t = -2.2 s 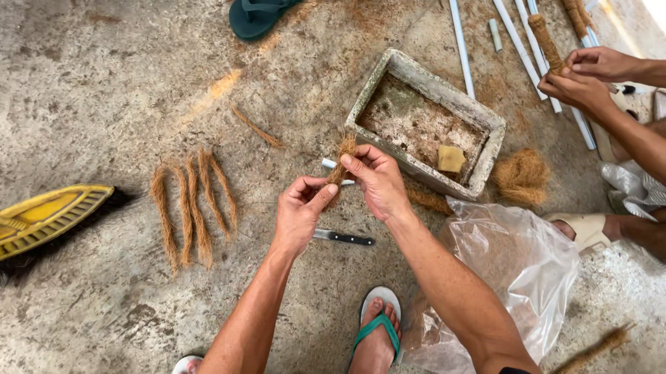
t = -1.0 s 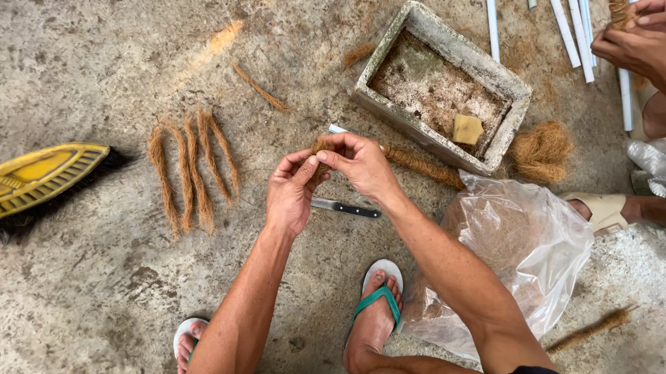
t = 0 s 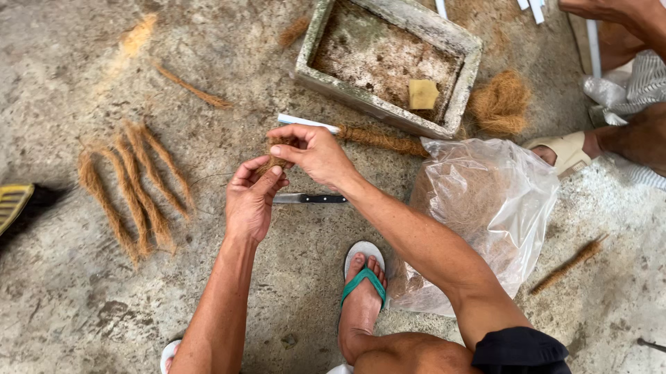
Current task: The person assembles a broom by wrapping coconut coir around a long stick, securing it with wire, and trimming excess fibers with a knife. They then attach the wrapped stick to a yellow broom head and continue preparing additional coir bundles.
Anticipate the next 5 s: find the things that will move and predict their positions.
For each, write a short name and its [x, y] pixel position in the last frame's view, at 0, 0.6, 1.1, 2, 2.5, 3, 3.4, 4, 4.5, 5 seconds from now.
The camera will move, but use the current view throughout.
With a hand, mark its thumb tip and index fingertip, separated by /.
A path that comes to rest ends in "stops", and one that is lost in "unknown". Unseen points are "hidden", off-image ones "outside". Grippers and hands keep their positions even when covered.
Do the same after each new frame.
small coir wad: [278, 154] [277, 45] [281, 19] stops
short coir strand: hidden hidden hidden hidden hidden hidden [351, 18] [310, 126] [300, 149] [288, 141]
left hand: [273, 170]/[268, 158] [265, 134]/[251, 123] [302, 80]/[286, 59] [277, 41]/[235, 16] [282, 54]/[245, 26] [278, 56]/[242, 24] [268, 47]/[242, 31] [300, 148]/[297, 145] [293, 165]/[286, 166] [286, 164]/[278, 167]
right hand: [275, 153]/[270, 138] [292, 31]/outside [431, 22]/[430, 17] outside unknown

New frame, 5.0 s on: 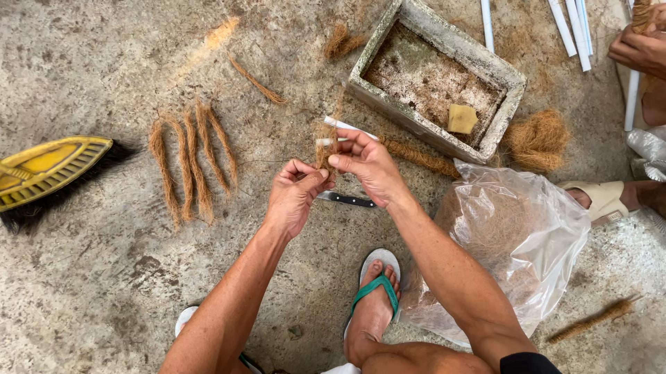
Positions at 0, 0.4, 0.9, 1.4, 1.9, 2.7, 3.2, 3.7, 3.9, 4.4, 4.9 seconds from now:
short coir strand: [326, 149] [318, 146] [300, 146] [299, 145] [296, 150] [293, 161] [293, 164] [286, 174] [279, 175] [251, 164] [263, 162]
black-handled knife: [342, 198] [342, 198] [342, 198] [342, 198] [342, 198] [342, 198] [342, 198] [342, 198] [342, 198] [335, 193] [450, 97]
left hand: [321, 170]/[313, 172] [314, 165]/[309, 157] [301, 159]/[302, 160] [295, 158]/[299, 158] [289, 157]/[294, 156] [280, 154]/[291, 153] [278, 150]/[292, 148] [265, 147]/[276, 150] [258, 147]/[269, 149] [234, 145]/[245, 149] [251, 143]/[264, 149]
right hand: [336, 157]/[337, 137] [331, 158]/[330, 145] [318, 169]/[318, 153] [316, 172]/[316, 163] [311, 179]/[314, 171] [312, 185]/[308, 175] [309, 187]/[308, 176] [303, 197]/[310, 195] [305, 201]/[311, 193] [359, 209]/[356, 195] [449, 114]/[453, 110]

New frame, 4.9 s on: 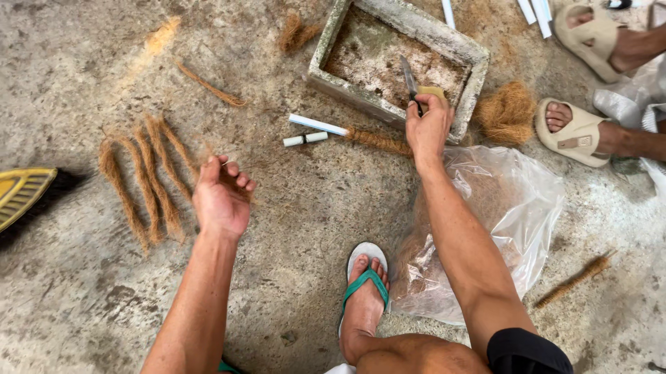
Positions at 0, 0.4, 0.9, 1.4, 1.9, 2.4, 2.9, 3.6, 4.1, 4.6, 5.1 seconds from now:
short coir strand: [226, 175] [258, 173] [249, 178] [274, 169] [266, 209] [260, 176] [255, 150] [303, 180] [271, 159] [238, 130] [238, 130]
left hand: [210, 157]/[224, 160] [240, 149]/[253, 152] [240, 150]/[254, 152] [248, 162]/[267, 130] [230, 154]/[241, 124] [339, 190]/[332, 161] [275, 158]/[281, 143] [313, 193]/[310, 170] [282, 178]/[288, 178] [236, 173]/[203, 161] [293, 165]/[284, 149]
right hand: [413, 103]/[417, 98] [287, 196]/[285, 176] [287, 201]/[287, 196] [281, 175]/[277, 155] [288, 207]/[268, 171] [377, 113]/[350, 89] [286, 176]/[282, 151] [334, 143]/[322, 126] [319, 141]/[306, 138] [438, 93]/[437, 89] [516, 130]/[520, 126]

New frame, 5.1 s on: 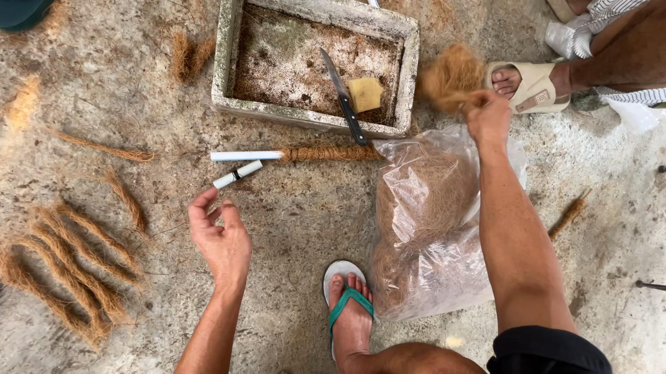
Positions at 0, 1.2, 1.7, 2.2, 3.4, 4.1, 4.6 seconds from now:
large ball of coir: [454, 79] [214, 121] hidden hidden [414, 59] stops
long thick coir tuft: hidden hidden hidden [455, 113] [481, 125] [234, 216] [201, 218]
left hand: [229, 208]/[213, 193] [196, 155]/[199, 131] unknown
right hand: [465, 103]/[469, 98] [246, 214]/[242, 203] [302, 213]/[283, 201] [431, 160]/[421, 142] [486, 115]/[480, 109] [276, 249]/[282, 238] [261, 269]/[264, 260]

